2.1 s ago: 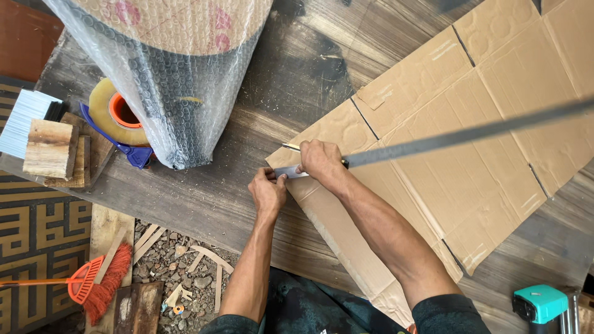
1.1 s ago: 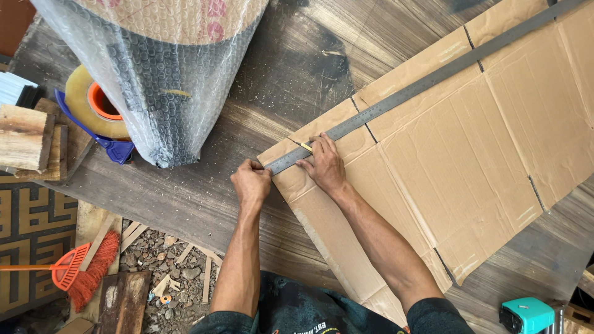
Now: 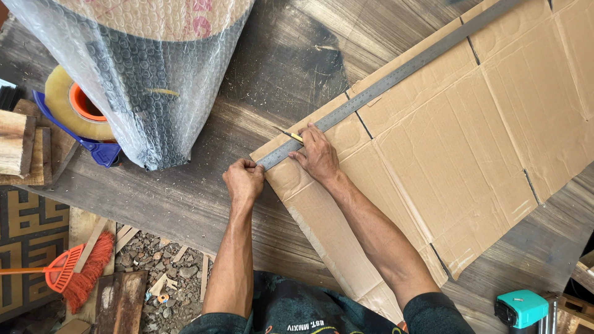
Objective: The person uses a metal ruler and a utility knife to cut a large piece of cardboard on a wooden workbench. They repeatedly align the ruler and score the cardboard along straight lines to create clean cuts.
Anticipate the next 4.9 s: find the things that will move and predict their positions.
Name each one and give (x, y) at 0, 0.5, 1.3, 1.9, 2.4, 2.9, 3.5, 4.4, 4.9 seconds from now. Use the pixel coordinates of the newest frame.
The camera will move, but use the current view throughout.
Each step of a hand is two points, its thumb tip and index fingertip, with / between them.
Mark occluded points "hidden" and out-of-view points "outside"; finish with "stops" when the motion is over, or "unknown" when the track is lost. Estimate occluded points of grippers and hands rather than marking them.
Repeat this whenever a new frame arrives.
yellow utility knife: (297, 137) (297, 138) (299, 135) (298, 135) (298, 133) (323, 114) (316, 115) (327, 107) (339, 99)
left hand: (260, 168)/(257, 167) (259, 167)/(257, 166) (261, 168)/(258, 167) (283, 172)/(284, 163) (313, 178)/(288, 154) (316, 184)/(289, 159) (314, 185)/(290, 161) (313, 181)/(287, 154) (314, 181)/(287, 155)
right hand: (288, 155)/(300, 140) (287, 153)/(300, 140) (287, 152)/(301, 138) (289, 154)/(300, 134) (295, 140)/(303, 136) (277, 145)/(289, 139) (272, 148)/(283, 141) (283, 142)/(295, 135) (294, 135)/(307, 127)

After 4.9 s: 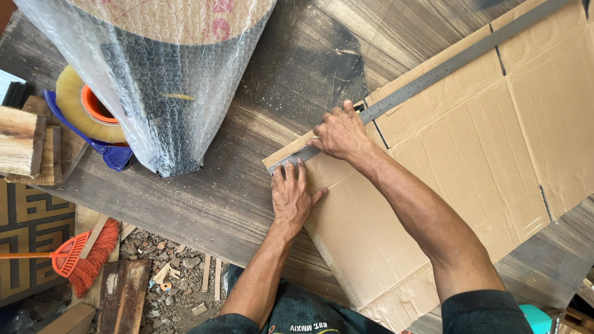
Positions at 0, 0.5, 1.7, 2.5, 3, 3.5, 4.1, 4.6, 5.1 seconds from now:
long metal ruler: (413, 88) (416, 87) (433, 94) (449, 172) (449, 208) (443, 239) (449, 258) (447, 253) (447, 252)
yellow utility knife: (357, 109) (370, 103) (325, 136) (330, 161) (326, 169) (326, 177) stops
left hand: (326, 192)/(300, 164) (327, 194)/(301, 163) (329, 196)/(301, 163) (330, 199)/(305, 170) (324, 197)/(303, 170) (326, 196)/(304, 176) stops
right hand: (308, 144)/(321, 135) (318, 137)/(331, 130) (319, 157)/(327, 136) (325, 168)/(341, 162) (322, 177)/(342, 172) (322, 185)/(342, 180) stops

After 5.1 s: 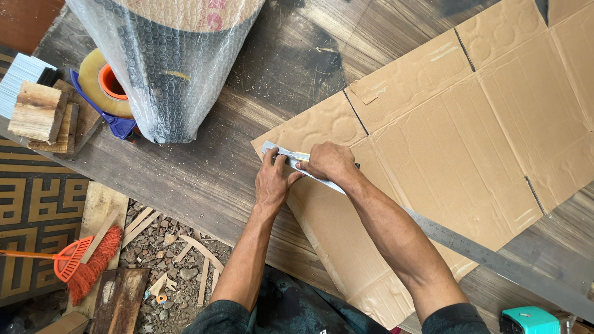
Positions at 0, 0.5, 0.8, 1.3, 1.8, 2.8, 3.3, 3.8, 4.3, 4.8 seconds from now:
long metal ruler: (422, 225) (347, 205) (345, 208) (341, 219) (334, 232) (342, 237) stops
yellow utility knife: (303, 157) (303, 164) (305, 167) (305, 170) (307, 171) (305, 181) (312, 174) (317, 172) (317, 169) (322, 171)
left hand: (305, 173)/(286, 159) (302, 182)/(286, 164) (301, 185)/(287, 164) (296, 187)/(285, 162) (295, 187)/(291, 162) (297, 190)/(289, 154) (301, 192)/(291, 154) (307, 188)/(290, 150) (313, 193)/(291, 152) (312, 191)/(292, 151)
right hand: (298, 164)/(319, 160) (298, 171)/(318, 172) (298, 172)/(319, 174) (297, 175)/(317, 179) (297, 175)/(317, 184) (308, 199)/(311, 182) (311, 196)/(316, 177) (310, 191)/(318, 178) (317, 178)/(320, 178) (318, 184)/(317, 181)

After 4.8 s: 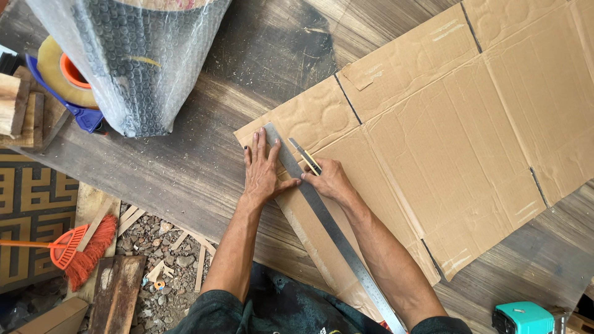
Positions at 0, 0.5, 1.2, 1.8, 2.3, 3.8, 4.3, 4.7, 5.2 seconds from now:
long metal ruler: (330, 227) (332, 228) (315, 227) (319, 230) (327, 234) (330, 232) stops
yellow utility knife: (311, 162) (312, 161) (296, 171) stops
right hand: (307, 176)/(306, 172) (309, 176)/(305, 171) (296, 199)/(300, 175) (295, 199)/(304, 181) (302, 197)/(305, 174) (300, 195)/(295, 163) stops

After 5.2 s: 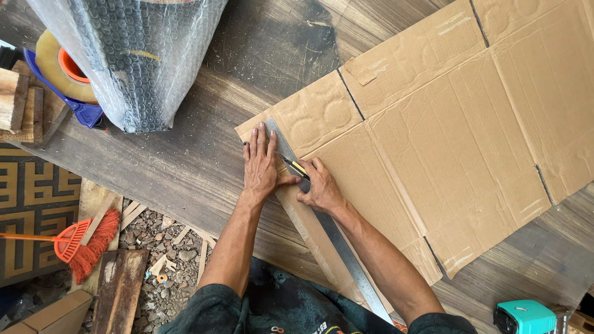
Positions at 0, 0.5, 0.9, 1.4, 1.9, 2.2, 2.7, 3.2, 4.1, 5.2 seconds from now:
long metal ruler: (329, 226) (325, 222) (320, 215) (321, 216) (322, 218) (322, 218) (322, 217) (320, 216) (322, 218) (323, 222)
yellow utility knife: (298, 168) (304, 153) (296, 144) (296, 143) (297, 138) (298, 139) (301, 150) (303, 149) (288, 141) (295, 156)
right hand: (302, 193)/(297, 162) (297, 168)/(303, 163) (298, 155)/(297, 148) (299, 156)/(301, 155) (300, 151)/(303, 152) (301, 152)/(304, 152) (296, 166)/(298, 160) (296, 166)/(298, 157) (293, 151)/(287, 137) (303, 170)/(296, 157)

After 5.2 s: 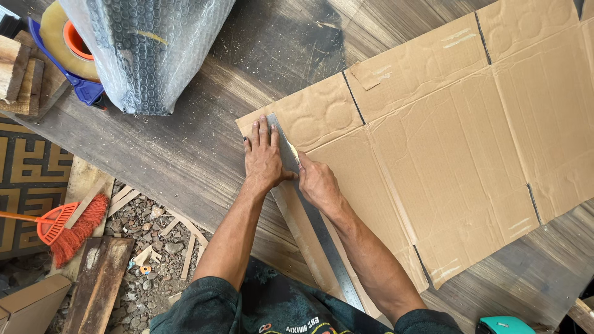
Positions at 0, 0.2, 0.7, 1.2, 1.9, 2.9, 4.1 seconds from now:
long metal ruler: (316, 221) (317, 222) (318, 223) (318, 224) (304, 228) (326, 210) (326, 221)
yellow utility knife: (295, 153) (297, 157) (301, 167) (304, 170) (306, 173) (323, 152) (320, 157)
left hand: (297, 181)/(274, 128) (298, 181)/(274, 128) (298, 181)/(274, 129) (298, 180)/(275, 128) (290, 183)/(272, 133) (272, 166)/(261, 162) (267, 166)/(269, 165)
right hand: (302, 167)/(296, 154) (305, 171)/(300, 158) (309, 179)/(304, 167) (312, 181)/(307, 173) (294, 195)/(308, 187) (315, 162)/(320, 163) (315, 165)/(321, 169)

